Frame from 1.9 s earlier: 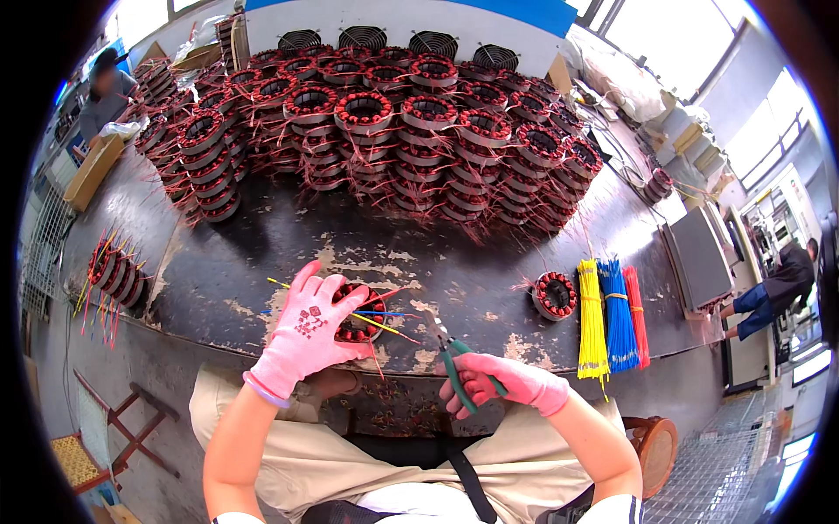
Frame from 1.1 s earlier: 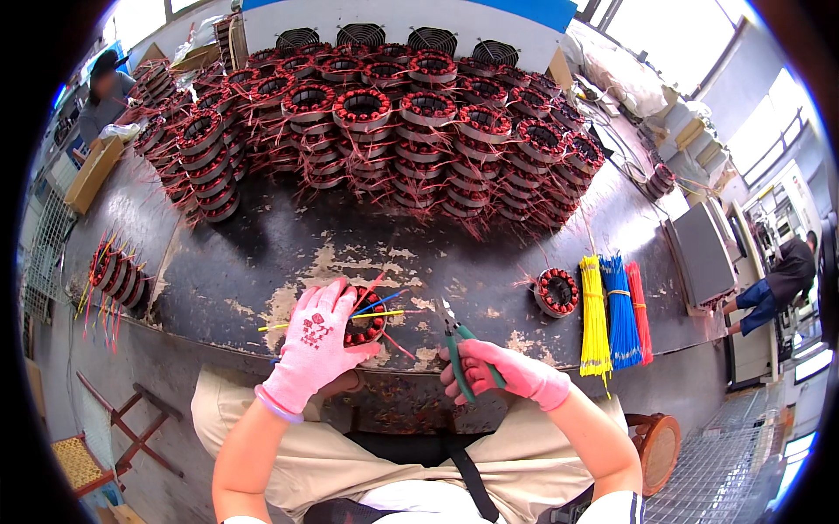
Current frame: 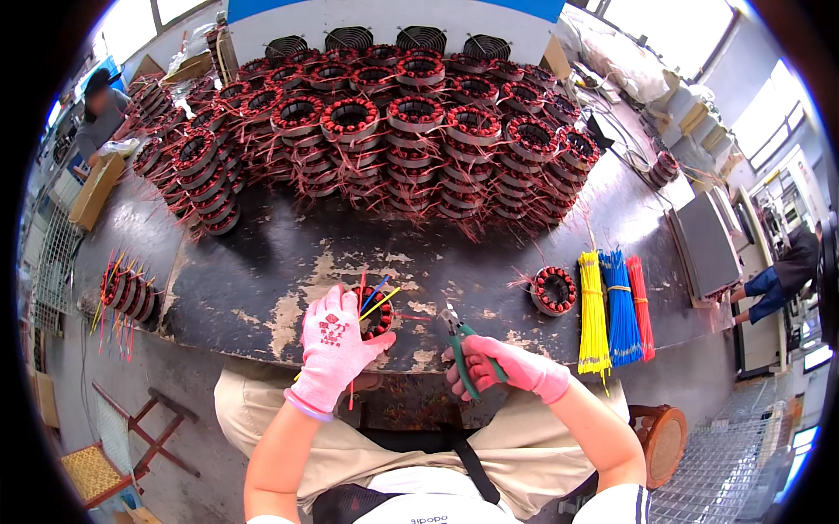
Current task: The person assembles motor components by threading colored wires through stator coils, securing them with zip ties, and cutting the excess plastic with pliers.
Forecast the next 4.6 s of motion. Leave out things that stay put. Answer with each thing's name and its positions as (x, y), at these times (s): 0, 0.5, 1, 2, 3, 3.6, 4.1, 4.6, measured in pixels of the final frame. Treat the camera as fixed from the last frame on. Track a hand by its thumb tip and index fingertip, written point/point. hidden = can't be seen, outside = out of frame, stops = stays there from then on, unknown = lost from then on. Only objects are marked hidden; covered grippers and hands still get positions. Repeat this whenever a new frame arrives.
stator coil with colored lead wires: (362, 314) (367, 311) (366, 312) (240, 307) (106, 275) (99, 274) (102, 276) (106, 280)
green-handled cutting pliers: (464, 346) (453, 351) (458, 344) (328, 248) stops
left hand: (388, 340)/(350, 294) (390, 338)/(347, 297) (394, 337)/(348, 297) (253, 333)/(227, 288) (123, 280)/(105, 258) (114, 275)/(96, 258) (112, 268)/(106, 260) (216, 297)/(207, 265)
right hand: (468, 339)/(446, 356) (454, 348)/(437, 367) (456, 342)/(441, 354) (400, 330)/(389, 286) (420, 330)/(412, 306) unknown

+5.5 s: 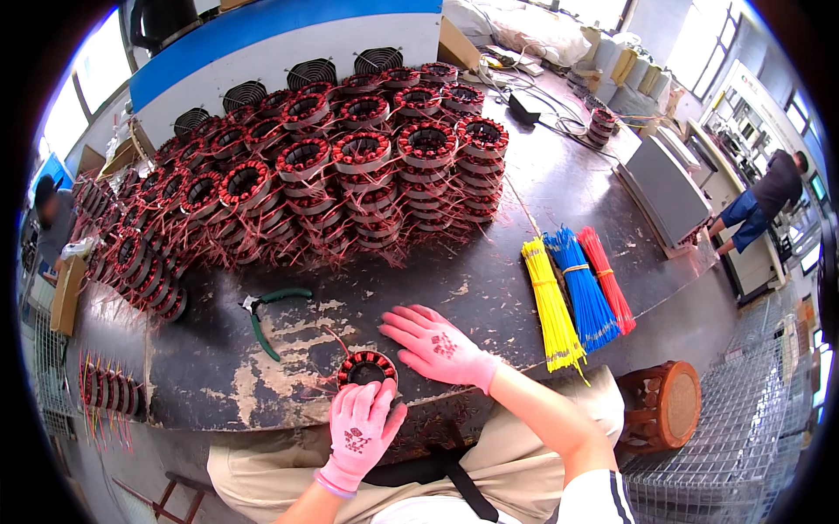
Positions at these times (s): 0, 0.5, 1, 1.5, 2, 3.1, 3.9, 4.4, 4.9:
red-wound stator coil: (367, 377) (365, 380) (360, 379) (377, 382) (366, 401) (366, 401) (366, 401) (366, 401) hidden
yellow wire: hidden hidden hidden hidden (510, 314) (339, 382) (341, 385) (336, 398) (346, 398)
left hand: (399, 409)/(392, 384) (391, 408)/(390, 387) (383, 404)/(384, 383) (376, 417)/(382, 399) (395, 431)/(383, 409) (369, 371)/(375, 357) (375, 366)/(375, 353) (395, 385)/(394, 373) (404, 384)/(402, 370)
right hand: (402, 354)/(385, 325) (467, 352)/(502, 309) (422, 334)/(451, 291) (570, 350)/(585, 347) (543, 407)/(548, 389) (387, 365)/(394, 366) (412, 371)/(406, 366) (417, 378)/(412, 368) (419, 369)/(413, 361)

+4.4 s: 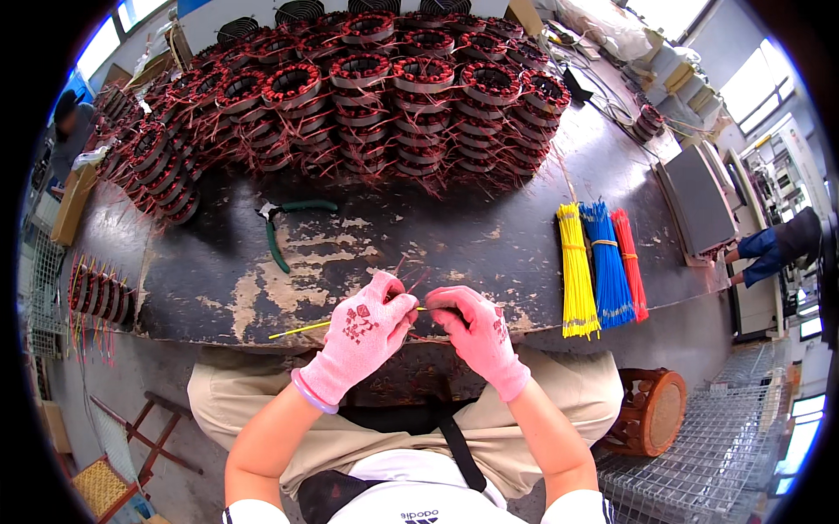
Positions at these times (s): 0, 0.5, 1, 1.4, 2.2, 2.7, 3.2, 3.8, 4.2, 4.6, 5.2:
yellow wire: (343, 321) (354, 323) (360, 318) (364, 320) (360, 320) (361, 320) (362, 323) (354, 320) stops
left hand: (410, 318)/(411, 303) (419, 318)/(419, 303) (417, 320)/(418, 310) (417, 324)/(420, 314) (417, 326)/(422, 316) (419, 328)/(422, 320) (417, 330)/(423, 320) (409, 330)/(411, 323) stops
right hand: (434, 314)/(431, 302) (438, 305)/(432, 296) (437, 320)/(437, 289) (442, 328)/(439, 322) (440, 323)/(433, 333) (437, 321)/(438, 323) (441, 328)/(441, 326) (466, 353)/(489, 348) (425, 334)/(424, 334) (437, 338)/(434, 318) (441, 337)/(427, 319)

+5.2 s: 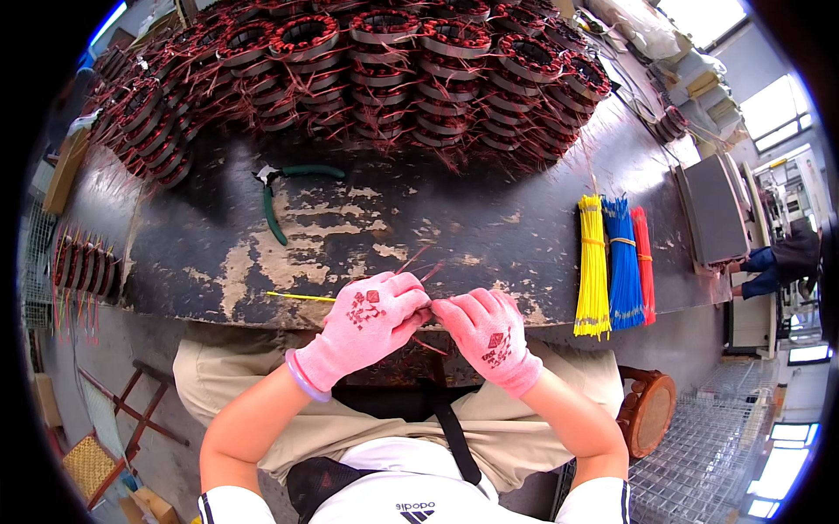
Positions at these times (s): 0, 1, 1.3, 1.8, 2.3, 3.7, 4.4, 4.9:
blue wire: hidden hidden hidden hidden (624, 270) (350, 309) (340, 310) (354, 308)
left hand: (422, 317)/(420, 309) (390, 291)/(391, 262) (388, 286)/(389, 256) (384, 285)/(392, 255) (388, 289)/(391, 258) (399, 288)/(401, 266) (410, 301)/(417, 289) (423, 310)/(423, 299)
right hand: (448, 325)/(436, 305) (615, 322)/(620, 341) (620, 308)/(630, 313) (623, 306)/(630, 311) (638, 314)/(641, 318) (416, 285)/(415, 280) (443, 297)/(438, 286) (447, 305)/(453, 282)

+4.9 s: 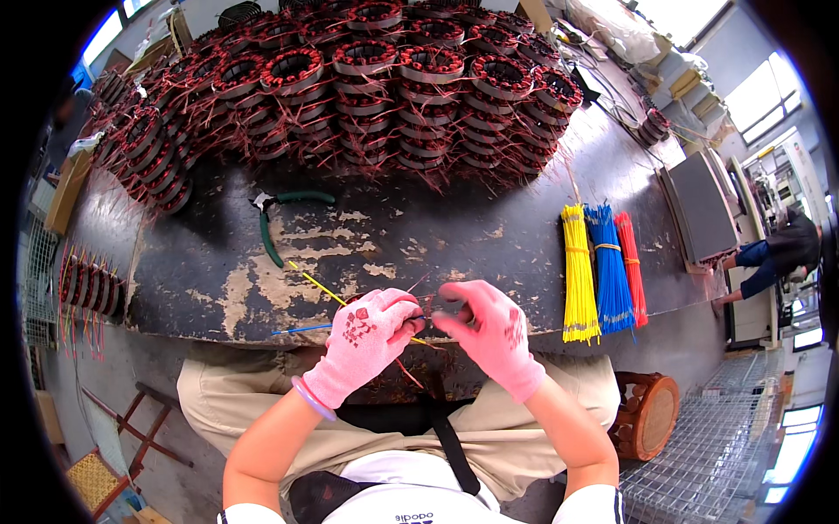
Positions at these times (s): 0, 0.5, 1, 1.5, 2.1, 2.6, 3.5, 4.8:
right hand: (436, 318)/(442, 296) (437, 324)/(433, 322) (434, 321)/(439, 309) (437, 325)/(434, 328) (434, 327)/(440, 310) (438, 333)/(442, 320) (432, 328)/(429, 305) (436, 333)/(420, 311)

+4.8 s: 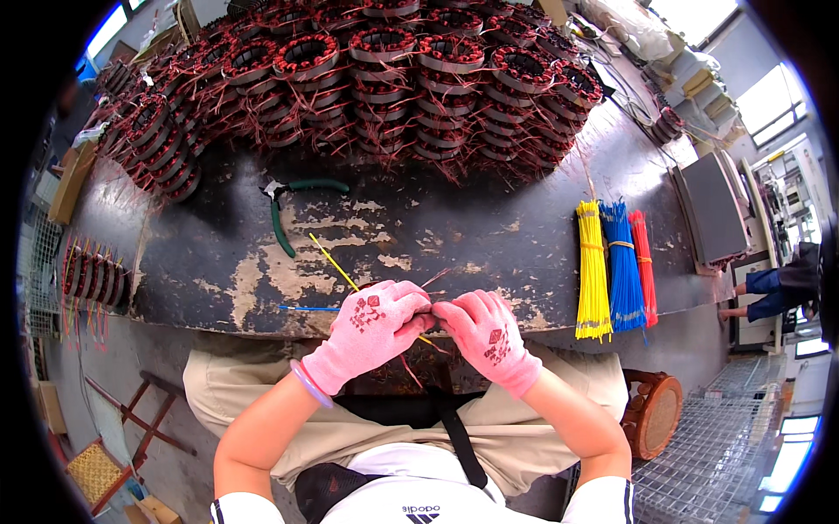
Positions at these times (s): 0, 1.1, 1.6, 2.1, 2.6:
yellow wire: (363, 293) (372, 299) (376, 299) (380, 299) (381, 279)
red wire: hidden (638, 269) (641, 271) (653, 280) (420, 305)
left hand: (425, 320)/(423, 309) (379, 288)/(389, 267) unknown
right hand: (449, 327)/(434, 305) (642, 305)/(645, 311) (652, 309)/(653, 313) (662, 320)/(663, 324) (522, 377)/(531, 360)

